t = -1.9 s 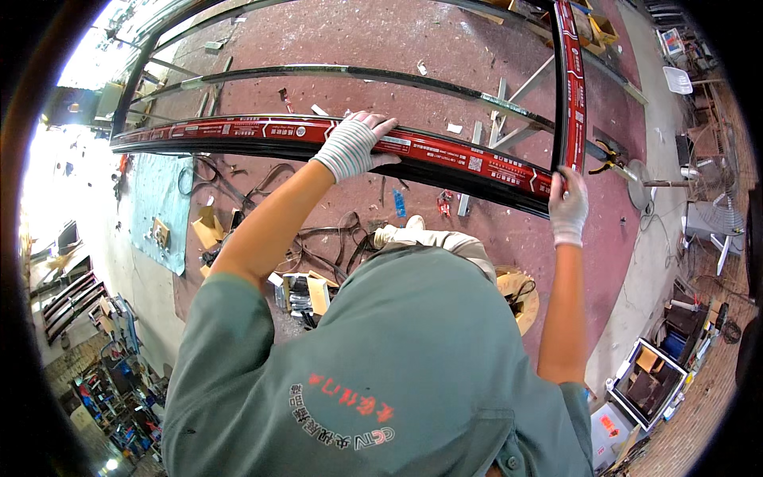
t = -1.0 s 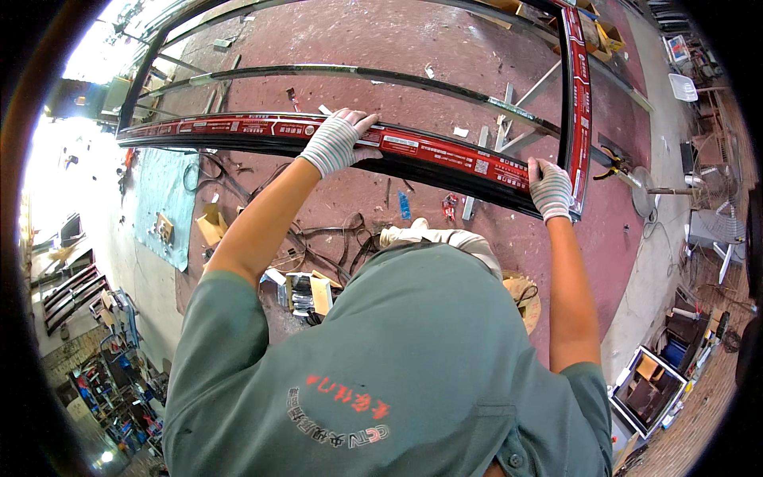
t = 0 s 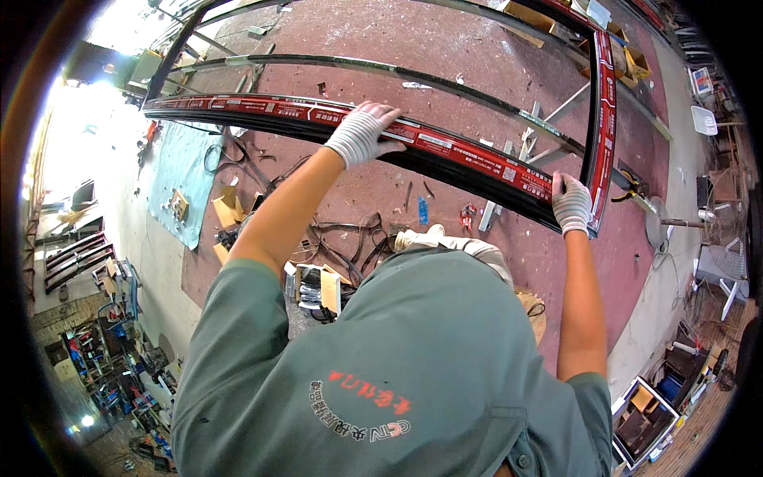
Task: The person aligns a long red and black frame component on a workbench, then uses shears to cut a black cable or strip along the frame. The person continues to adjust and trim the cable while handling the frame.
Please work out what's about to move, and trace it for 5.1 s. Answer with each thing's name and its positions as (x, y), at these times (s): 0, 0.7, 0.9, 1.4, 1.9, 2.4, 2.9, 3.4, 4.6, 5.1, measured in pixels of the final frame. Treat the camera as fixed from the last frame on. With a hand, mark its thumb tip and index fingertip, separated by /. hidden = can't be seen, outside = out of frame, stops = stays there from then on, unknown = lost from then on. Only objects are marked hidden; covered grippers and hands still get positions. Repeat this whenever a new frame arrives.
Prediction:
long red and black frame: (364, 126) (375, 131) (377, 132) (379, 129) (384, 130) (385, 131) (383, 128) (384, 129) (388, 133) (396, 132)
left hand: (399, 146)/(397, 109) (407, 147)/(409, 112) (409, 147)/(410, 112) (389, 139)/(389, 107) (376, 135)/(376, 101) (364, 133)/(364, 100) (352, 131)/(353, 99) (342, 130)/(342, 96) (322, 125)/(309, 96) (361, 306)/(352, 308)
right hand: (558, 172)/(562, 182) (558, 172)/(562, 178) (559, 171)/(563, 178) (560, 172)/(563, 180) (559, 173)/(562, 179) (559, 172)/(563, 177) (561, 175)/(564, 182) (563, 176)/(564, 183) (562, 177)/(566, 182) (515, 159)/(519, 156)

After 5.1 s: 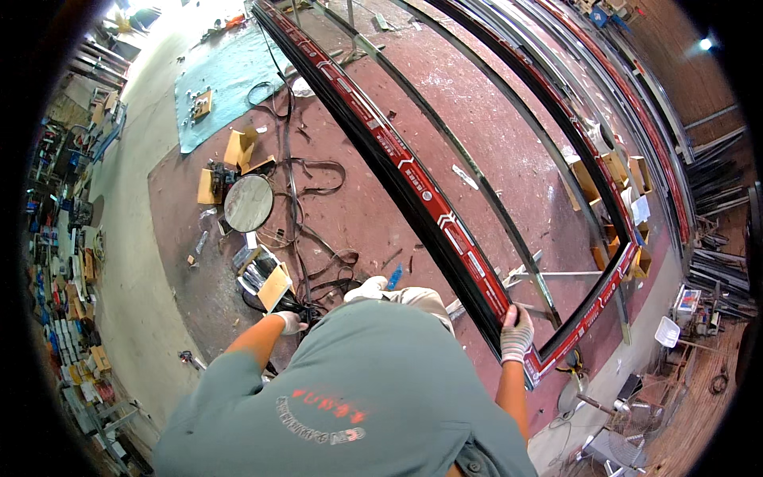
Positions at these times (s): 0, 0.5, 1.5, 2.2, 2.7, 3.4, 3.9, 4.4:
long red and black frame: (444, 223) (431, 204) (391, 156) (384, 154) (385, 153) (385, 151) (380, 141) (381, 142)
left hand: (307, 328)/(297, 323) (312, 268)/(305, 264) (336, 114)/(338, 120) (327, 117)/(338, 124) (331, 140)/(338, 136) (331, 138)/(343, 136) (328, 135)/(332, 149) (325, 136)/(329, 149)
right hand: (513, 307)/(517, 305) (410, 201)/(435, 175) (395, 184)/(425, 159) (391, 184)/(425, 162) (391, 181)/(425, 159) (395, 175)/(425, 158) (379, 157)/(412, 144) (380, 154)/(411, 143)

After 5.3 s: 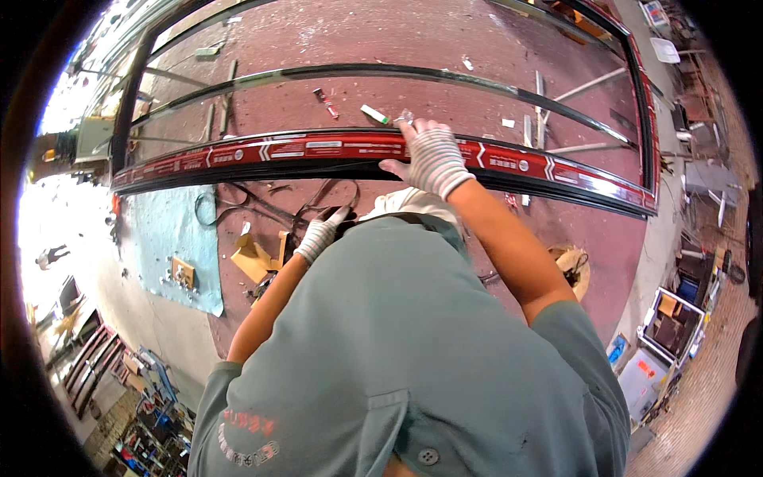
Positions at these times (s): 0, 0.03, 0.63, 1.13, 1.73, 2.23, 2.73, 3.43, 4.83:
left hand: (346, 206)/(350, 208) (345, 206)/(350, 208) (337, 211)/(340, 213) (344, 200)/(345, 191) (383, 164)/(373, 122) (382, 164)/(373, 122) (380, 164)/(373, 122) (351, 162)/(342, 121) (336, 162)/(337, 120)
right hand: (389, 165)/(408, 121) (389, 164)/(408, 122) (370, 164)/(395, 125) (431, 169)/(448, 127) (469, 172)/(483, 129) (460, 171)/(478, 129) (479, 173)/(497, 133) (558, 161)/(563, 150) (550, 159)/(556, 152)

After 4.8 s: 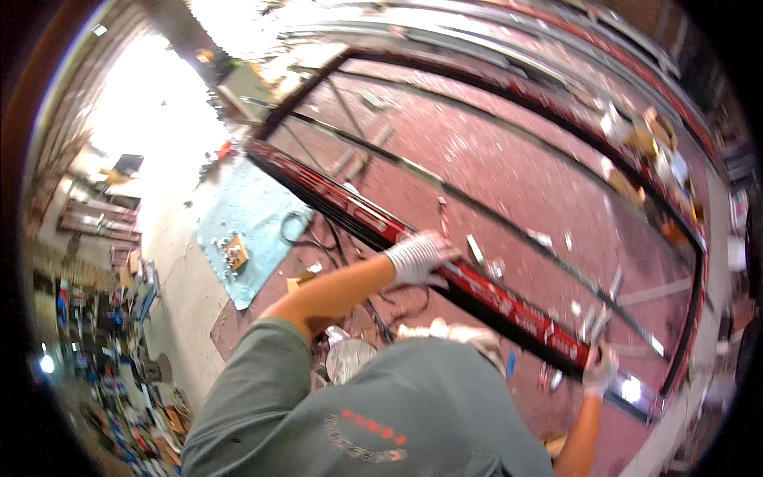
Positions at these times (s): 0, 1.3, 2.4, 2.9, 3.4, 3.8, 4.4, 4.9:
long red and black frame: (495, 301) (477, 289) (475, 286) (479, 286) (498, 296) (504, 303) (504, 308) (507, 309)
left hand: (440, 285)/(458, 254) (414, 268)/(421, 232) (389, 252)/(391, 216) (379, 244)/(379, 210) (370, 239)/(373, 205) (360, 234)/(363, 200) (346, 225)/(347, 193) (339, 217)/(342, 187)

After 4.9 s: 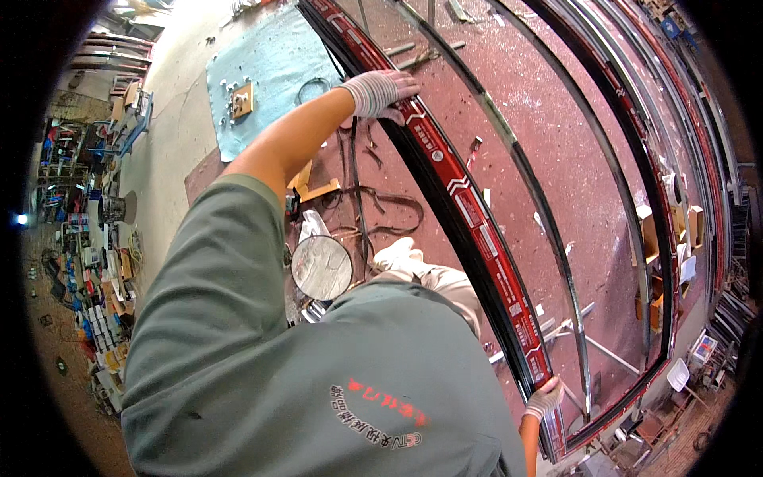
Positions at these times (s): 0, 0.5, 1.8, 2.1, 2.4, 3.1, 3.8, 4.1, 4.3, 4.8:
long red and black frame: (513, 310) (509, 288) (421, 128) (425, 127) (428, 127) (399, 89) (379, 76) (385, 80) (397, 96) (400, 101)
left hand: (398, 116)/(420, 85) (396, 127)/(397, 87) (259, 152)/(259, 153) (274, 121)/(275, 124) (279, 141)/(280, 144) (297, 87)/(300, 89) (269, 76)/(269, 80) (273, 94)/(276, 96) (269, 108)/(273, 110) (272, 103)/(274, 106)
right hand: (555, 378)/(558, 377) (493, 290)/(524, 260) (399, 111)/(430, 85) (396, 108)/(426, 86) (381, 107)/(417, 82) (353, 72)/(394, 58) (349, 57)/(385, 43) (346, 50)/(381, 42) (335, 45)/(376, 37) (342, 49)/(378, 42)

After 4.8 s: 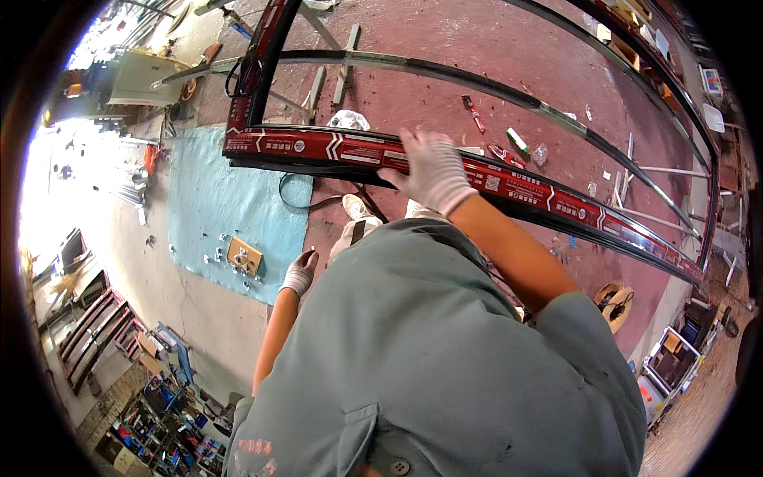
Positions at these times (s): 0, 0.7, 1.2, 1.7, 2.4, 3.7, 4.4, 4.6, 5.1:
long red and black frame: (528, 196) (526, 196) (525, 193) (524, 193) (529, 193) (540, 200) (549, 205) stops
right hand: (386, 175)/(408, 131) (391, 176)/(418, 129) (382, 174)/(408, 126) (396, 174)/(418, 128) (430, 180)/(453, 136) (465, 187)/(473, 147) (487, 194)/(511, 154) (491, 194)/(512, 154) (525, 204)/(542, 167)

